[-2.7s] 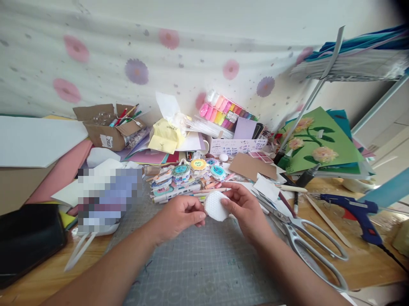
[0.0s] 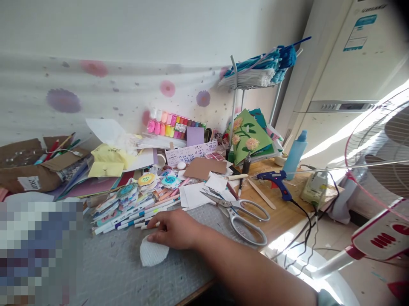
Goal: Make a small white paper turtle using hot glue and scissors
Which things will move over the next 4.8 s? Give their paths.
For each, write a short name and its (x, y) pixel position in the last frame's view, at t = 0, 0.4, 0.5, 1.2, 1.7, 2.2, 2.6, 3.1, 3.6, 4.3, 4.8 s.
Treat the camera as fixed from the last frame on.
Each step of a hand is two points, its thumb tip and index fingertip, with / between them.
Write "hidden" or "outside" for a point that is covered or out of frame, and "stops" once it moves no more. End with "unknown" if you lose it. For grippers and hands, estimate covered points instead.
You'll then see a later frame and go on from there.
notched brown cardboard piece: (204, 168) (204, 168) (204, 168) (202, 166) (172, 155) (140, 173) (135, 174) (135, 176) (129, 183) (138, 179) (136, 167)
right hand: (146, 244)/(146, 231) (150, 238)/(147, 232) (159, 221)/(153, 216) (189, 181)/(191, 176) (174, 148)/(172, 149) (142, 175)/(136, 176) (144, 176)/(134, 176) (136, 181)/(126, 179) (149, 187)/(141, 185) (142, 198)/(136, 197) (143, 197)/(137, 206)

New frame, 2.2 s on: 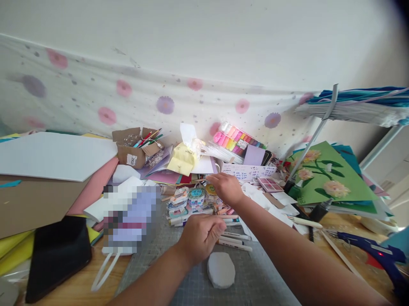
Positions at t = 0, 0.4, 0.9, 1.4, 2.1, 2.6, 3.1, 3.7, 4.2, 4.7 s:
notched brown cardboard piece: (208, 177) (204, 176) (207, 179) (208, 187) (217, 186) (220, 175) (209, 165) (244, 205) (257, 253) outside
left hand: (223, 223)/(226, 233) (218, 218)/(229, 220) (207, 199)/(212, 203) (202, 200)/(205, 204) (208, 206)/(208, 209) (213, 206)/(211, 213) (211, 203)/(209, 213) (246, 280)/(248, 299) outside outside
right hand: (214, 181)/(206, 180) (214, 183)/(205, 178) (212, 186)/(204, 181) (230, 199)/(226, 195) (221, 207)/(217, 204) (225, 208)/(220, 215) outside (256, 275)/(252, 276) outside outside

